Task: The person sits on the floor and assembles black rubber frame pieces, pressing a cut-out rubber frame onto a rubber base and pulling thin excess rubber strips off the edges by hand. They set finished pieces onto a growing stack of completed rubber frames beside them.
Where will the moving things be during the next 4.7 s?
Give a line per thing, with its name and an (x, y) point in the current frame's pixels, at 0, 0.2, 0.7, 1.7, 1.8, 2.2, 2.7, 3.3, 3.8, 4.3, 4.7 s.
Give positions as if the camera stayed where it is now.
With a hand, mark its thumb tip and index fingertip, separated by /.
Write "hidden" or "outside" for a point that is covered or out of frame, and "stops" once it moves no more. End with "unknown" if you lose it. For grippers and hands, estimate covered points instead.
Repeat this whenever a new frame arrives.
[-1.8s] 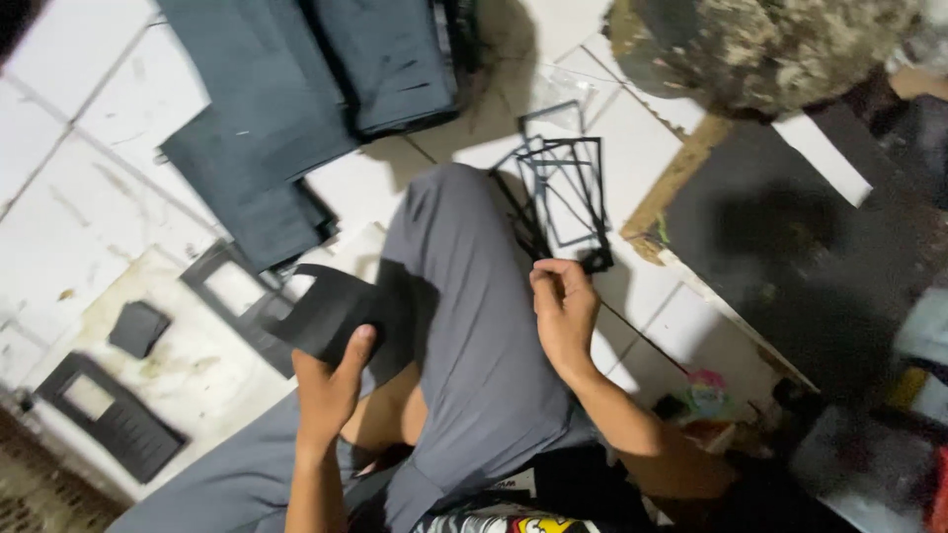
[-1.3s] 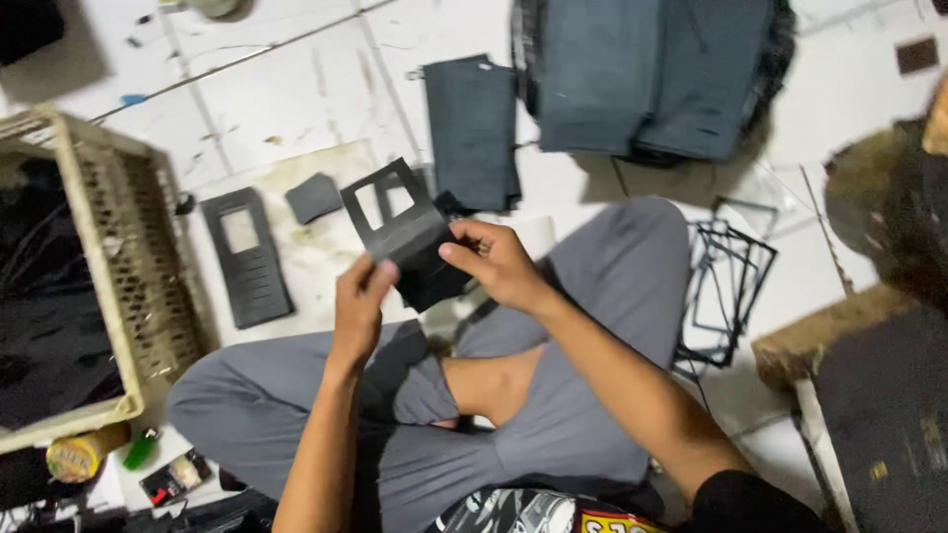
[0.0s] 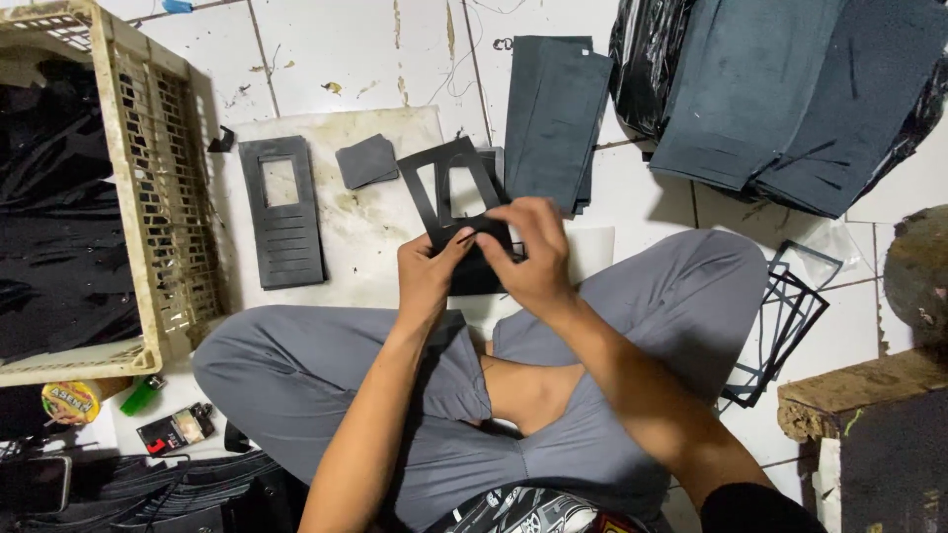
black rubber panel with window and slots: (461, 219) (462, 222) (447, 214) (479, 237) (474, 230) (475, 249) (472, 239) (466, 224) (472, 227) (468, 243) (480, 224)
left hand: (471, 228)/(468, 245) (473, 226)/(475, 243) (431, 207)/(445, 216) (472, 236)/(477, 245) (475, 235)/(475, 246) (469, 230)/(470, 244) (464, 228)/(466, 245) (459, 224)/(464, 230) (479, 233)/(475, 235) (456, 232)/(460, 240) (461, 228)/(466, 242)
right hand: (474, 231)/(491, 207) (480, 224)/(476, 220) (520, 224)/(518, 222) (500, 246)/(489, 239) (500, 243)/(489, 233) (483, 247)/(483, 250) (485, 242)/(475, 240) (473, 249)/(483, 218) (499, 243)/(498, 237) (477, 248)/(469, 245) (510, 222)/(500, 217)

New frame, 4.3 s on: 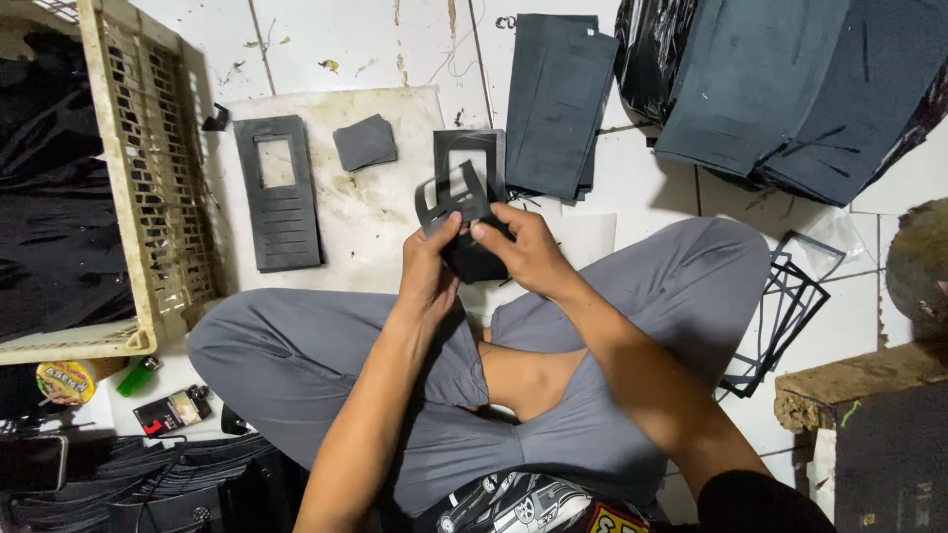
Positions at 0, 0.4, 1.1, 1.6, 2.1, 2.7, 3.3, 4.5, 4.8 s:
black rubber panel with window and slots: (467, 227) (480, 207) (470, 190) (467, 193) (452, 181) (450, 176) (463, 195) stops
left hand: (455, 215)/(459, 224) (460, 211)/(465, 225) (450, 206)/(470, 214) (450, 210)/(446, 196) (429, 197)/(424, 184) (426, 196)/(422, 185) (473, 217)/(473, 225) (456, 209)/(462, 208) (444, 206)/(447, 200)
right hand: (476, 232)/(468, 228) (510, 205)/(500, 200) (491, 220)/(501, 165) (480, 223)/(478, 205) (566, 179)/(552, 192) (516, 207)/(503, 196) (487, 228)/(491, 238) (483, 216)/(481, 204) (499, 213)/(497, 215)

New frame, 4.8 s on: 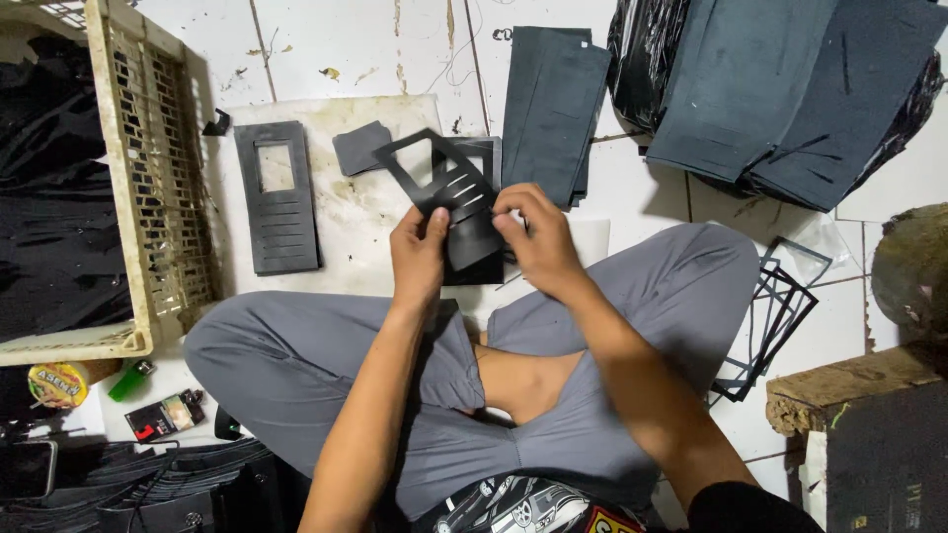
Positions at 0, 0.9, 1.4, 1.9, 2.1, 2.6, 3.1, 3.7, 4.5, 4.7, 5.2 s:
black rubber panel with window and slots: (456, 195) (464, 187) (467, 196) (471, 216) (465, 198) (451, 207) (466, 207) (462, 203) (456, 192) (471, 202) (461, 212)
left hand: (442, 210)/(445, 204) (471, 219)/(456, 200) (485, 225)/(466, 205) (455, 216)/(451, 213) (469, 224)/(463, 225) (477, 223)/(466, 225) (460, 214)/(469, 229) (454, 214)/(463, 228) (466, 214)/(461, 221) (485, 224)/(474, 228) (464, 220)/(466, 230)
right hand: (497, 216)/(495, 218) (521, 239)/(501, 209) (494, 232)/(501, 244) (477, 233)/(478, 236) (479, 236)/(479, 240) (483, 236)/(481, 243) (497, 218)/(487, 209) (480, 225)/(482, 223) (544, 217)/(536, 230) (495, 230)/(490, 221) (484, 237)/(480, 240)

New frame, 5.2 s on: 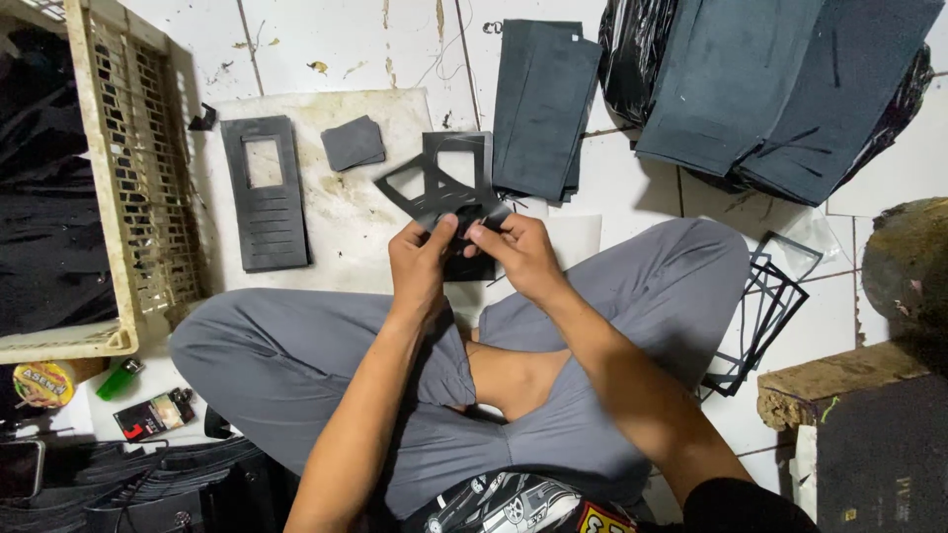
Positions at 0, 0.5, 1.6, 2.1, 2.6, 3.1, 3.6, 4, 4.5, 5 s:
black rubber panel with window and slots: (450, 207) (449, 203) (441, 200) (451, 191) (433, 188) (488, 191) (462, 182) (296, 176) (255, 194) (264, 195)
left hand: (453, 216)/(455, 226) (464, 220)/(457, 223) (450, 213)/(453, 223) (446, 208)/(455, 211) (422, 205)/(426, 199) (468, 249)/(469, 207) (406, 247)/(415, 226) (215, 266)/(230, 268) (203, 249)/(193, 236) (429, 229)/(417, 209)
right hand: (474, 233)/(470, 236) (473, 231)/(471, 232) (475, 228)/(472, 221) (478, 220)/(474, 221) (536, 225)/(531, 218) (498, 207)/(499, 160) (510, 173)/(502, 161) (304, 146)/(301, 141) (362, 199)/(366, 189) (488, 228)/(496, 208)

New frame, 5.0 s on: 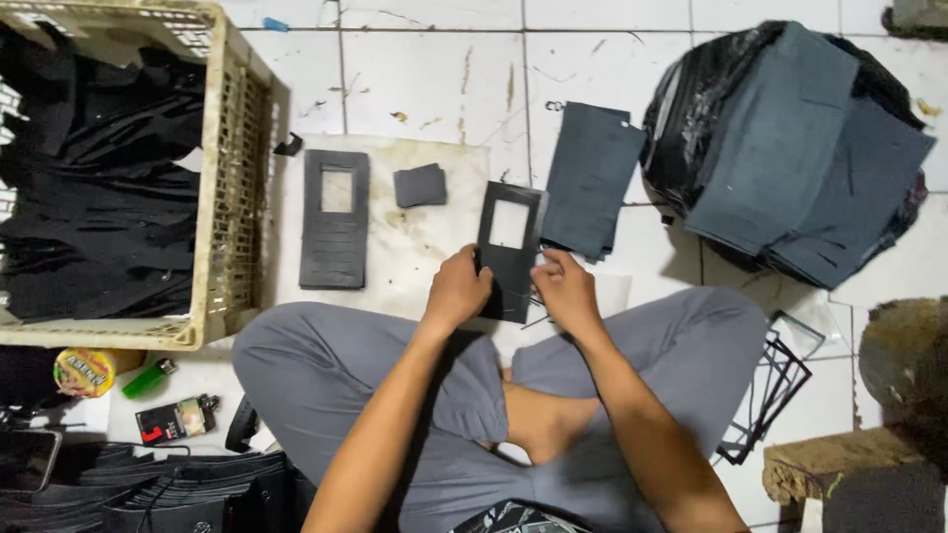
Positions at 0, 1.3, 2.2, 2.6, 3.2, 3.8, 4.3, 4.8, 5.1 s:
black rubber panel with window and slots: (507, 252) (497, 282) (505, 279) (504, 282) (520, 289) (517, 295) (514, 310) (540, 272) (491, 232)
thin black rubber border strip: hidden hidden hidden hidden (539, 273) (521, 283) (514, 275) (536, 256) (551, 259)
left hand: (485, 268)/(472, 249) (513, 256)/(505, 259) (533, 264)/(521, 272) (534, 264)/(520, 271) (502, 244)/(514, 256) (511, 256)/(518, 262) (481, 245)/(488, 251) (535, 271)/(527, 267) (482, 228)/(486, 240)
right hand: (535, 275)/(542, 258) (534, 251)/(528, 238) (544, 254)/(536, 253) (534, 263)/(529, 263) (572, 234)/(560, 232) (530, 265)/(528, 263) (525, 277)/(521, 274) (581, 226)/(568, 228) (586, 226)/(565, 235)

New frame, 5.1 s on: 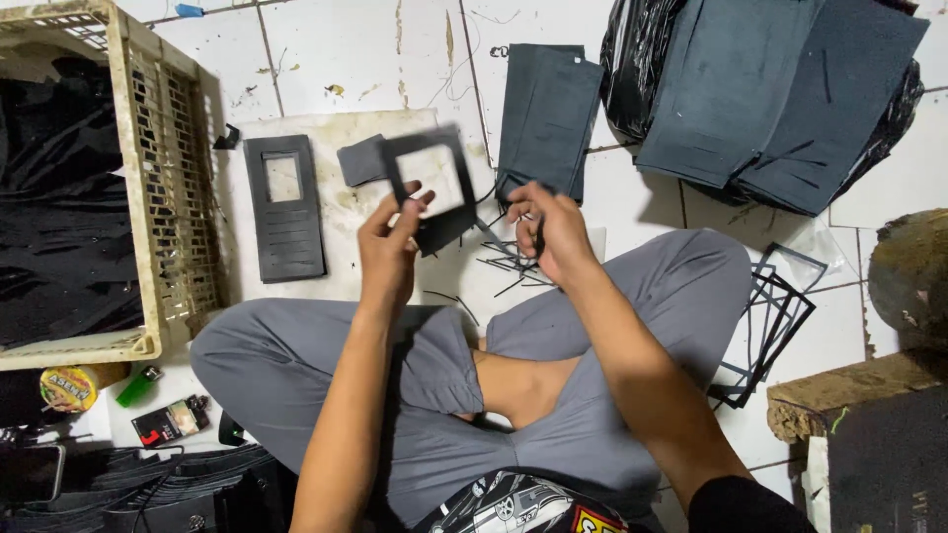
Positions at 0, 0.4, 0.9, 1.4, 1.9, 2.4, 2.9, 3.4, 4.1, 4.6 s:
black rubber panel with window and slots: (436, 201) (411, 211) (433, 220) (433, 212) (402, 202) (432, 221) (450, 248) (499, 267) (490, 236) (487, 225)
thin black rubber border strip: (499, 222) (479, 239) (497, 212) (507, 213) (497, 223) (603, 243) (795, 349) (776, 335) stops
left hand: (414, 199)/(423, 210) (367, 197)/(379, 201) (444, 221)/(430, 203) (462, 228)/(440, 210) (401, 196)/(390, 187) (443, 221)/(429, 209) (459, 252)/(449, 252) (506, 283)/(500, 261) (469, 247)/(476, 252) (463, 242)/(474, 247)
right hand: (535, 182)/(516, 194) (467, 269)/(462, 221) (484, 233)/(480, 223) (492, 211)/(494, 230) (509, 201)/(508, 213) (628, 250)/(617, 235) (885, 373)/(889, 352) (773, 350)/(779, 339) (505, 248)/(503, 239) (499, 235)/(537, 193)

